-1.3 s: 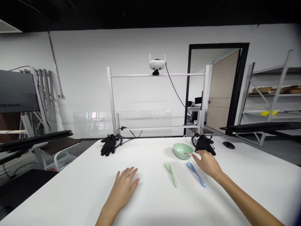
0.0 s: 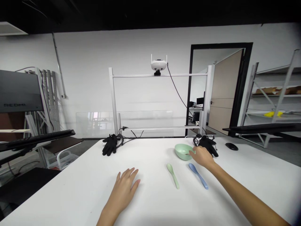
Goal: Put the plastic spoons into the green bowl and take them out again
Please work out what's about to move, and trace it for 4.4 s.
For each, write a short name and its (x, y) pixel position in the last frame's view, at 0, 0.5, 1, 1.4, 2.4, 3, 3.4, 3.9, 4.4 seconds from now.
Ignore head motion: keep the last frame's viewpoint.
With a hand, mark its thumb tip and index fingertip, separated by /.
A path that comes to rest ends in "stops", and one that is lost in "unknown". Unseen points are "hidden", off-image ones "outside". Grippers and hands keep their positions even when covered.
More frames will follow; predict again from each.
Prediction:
pink plastic spoon: (188, 154) (187, 153) (186, 152) (191, 155) (190, 173) (190, 173) (191, 175) stops
blue plastic spoon: (198, 175) (198, 175) (198, 175) (198, 175) (198, 175) (198, 175) (198, 175) (198, 173) (205, 171)
right hand: (190, 151)/(193, 152) (187, 153)/(190, 150) (185, 151)/(191, 150) (196, 157)/(198, 162) (195, 178)/(195, 180) (193, 173)/(197, 180) (200, 171)/(203, 176) (200, 174)/(202, 177) (207, 173)/(209, 175)

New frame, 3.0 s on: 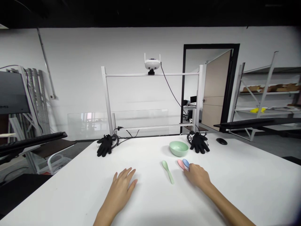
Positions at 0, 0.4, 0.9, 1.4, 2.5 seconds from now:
blue plastic spoon: (187, 164) (187, 164) (190, 168) (196, 165) (206, 165)
right hand: (187, 168)/(190, 174) (193, 166)/(196, 171) (193, 169)/(195, 172) (200, 167)/(201, 169) (210, 168)/(210, 169)

